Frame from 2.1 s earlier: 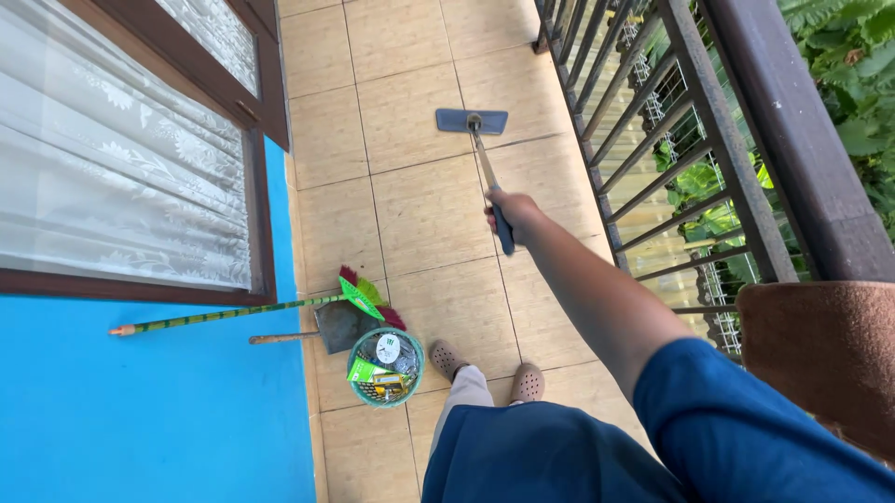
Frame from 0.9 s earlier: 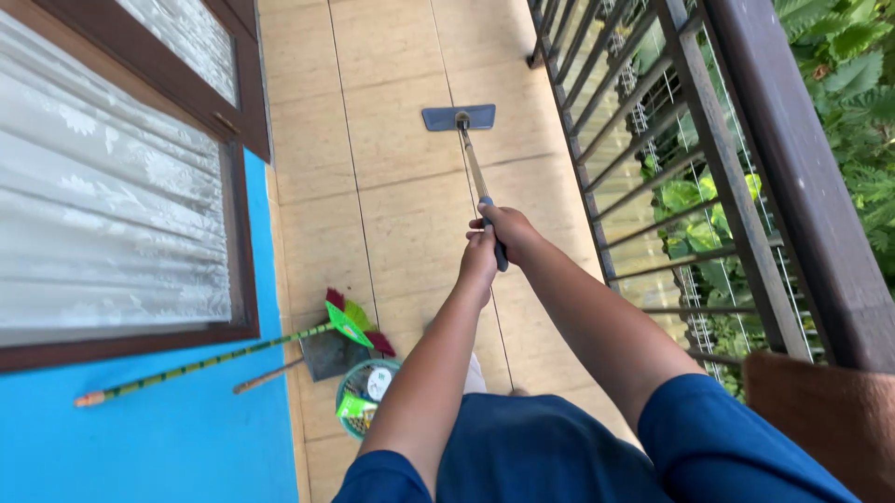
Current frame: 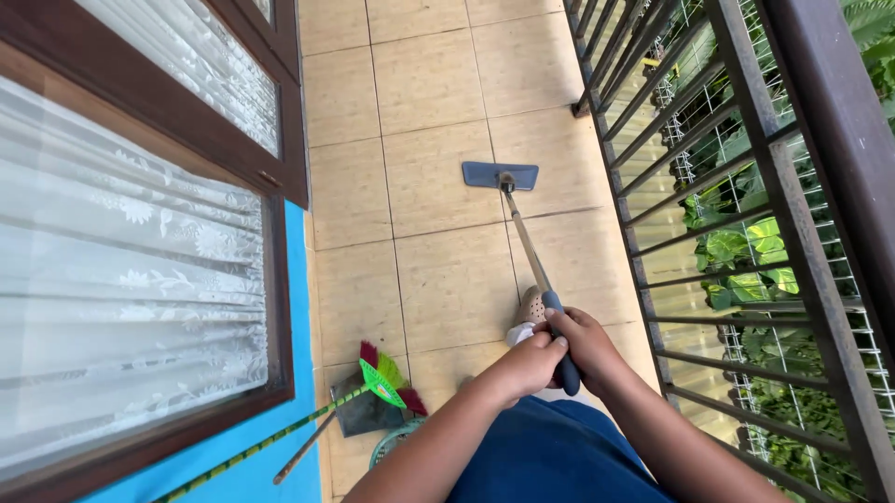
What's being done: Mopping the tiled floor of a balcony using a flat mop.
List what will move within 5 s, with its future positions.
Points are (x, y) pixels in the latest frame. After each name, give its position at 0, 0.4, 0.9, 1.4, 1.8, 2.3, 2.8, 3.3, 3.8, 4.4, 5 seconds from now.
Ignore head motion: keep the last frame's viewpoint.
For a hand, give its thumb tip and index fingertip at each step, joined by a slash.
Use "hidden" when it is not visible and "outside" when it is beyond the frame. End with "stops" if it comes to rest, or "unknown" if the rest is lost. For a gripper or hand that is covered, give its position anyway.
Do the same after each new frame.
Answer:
flat mop with blue-grey head and metal pole: (529, 249) (531, 171) (506, 65) (510, 62) (531, 98) (534, 65) outside outside outside outside outside
left hand: (569, 334)/(567, 342) (570, 242)/(567, 252) (522, 113)/(526, 131) (528, 109)/(535, 133) (576, 153)/(571, 170) (569, 131)/(563, 145) (545, 28)/(542, 48) outside/(528, 1) outside/(573, 2) outside outside
right hand: (543, 312)/(541, 316) (546, 229)/(546, 238) (503, 95)/(505, 112) (509, 100)/(512, 117) (547, 147)/(545, 162) (549, 114)/(547, 125) (525, 11)/(524, 30) outside outside/(553, 18) outside outside

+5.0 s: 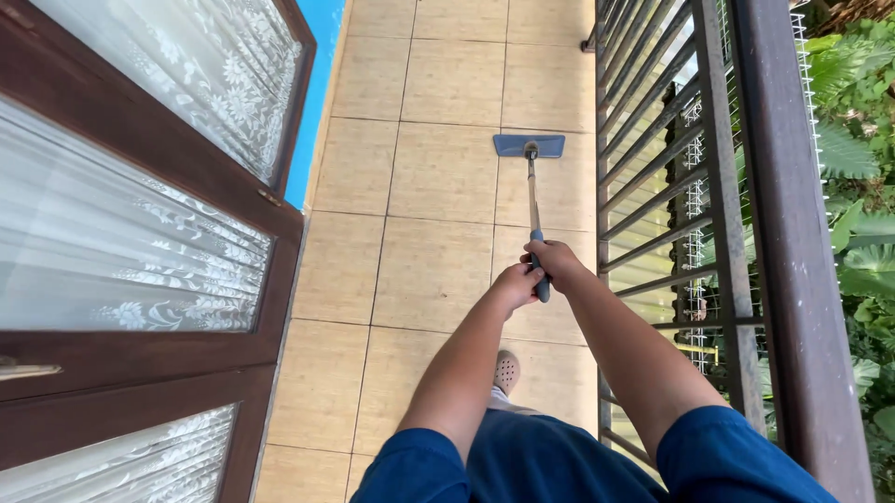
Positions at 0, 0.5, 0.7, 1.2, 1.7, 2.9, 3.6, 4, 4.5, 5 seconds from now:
flat mop with blue-grey head and metal pole: (533, 197) (522, 270) (517, 286) (486, 248) (511, 170) (520, 169) (573, 112) outside outside outside
left hand: (544, 266)/(539, 269) (559, 368)/(550, 359) (555, 403)/(549, 391) (511, 323)/(509, 315) (527, 247)/(533, 252) (532, 266)/(536, 273) (612, 200)/(598, 200) (604, 98)/(596, 101) outside outside
right hand: (524, 247)/(526, 249) (527, 335)/(527, 335) (526, 367)/(526, 362) (481, 306)/(481, 309) (507, 221)/(518, 225) (514, 244)/(517, 243) (572, 175)/(579, 186) (572, 73)/(578, 79) outside outside

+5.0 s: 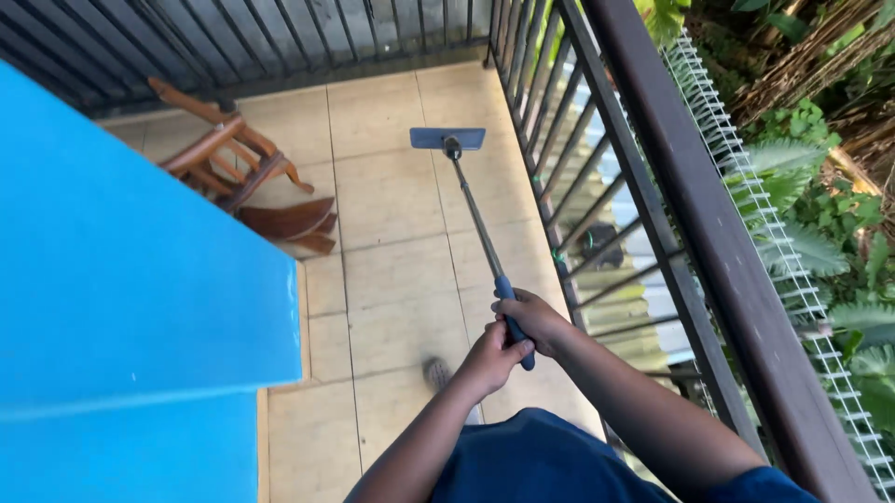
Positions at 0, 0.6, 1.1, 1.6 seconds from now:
flat mop with blue-grey head and metal pole: (477, 221) (457, 266) (453, 276) (466, 242)
left hand: (530, 339)/(518, 327) (493, 371)/(486, 362) (488, 382)/(488, 384) (485, 326)/(495, 317)
right hand: (495, 304)/(493, 296) (468, 332)/(468, 331) (458, 344)/(470, 335) (474, 290)/(479, 290)

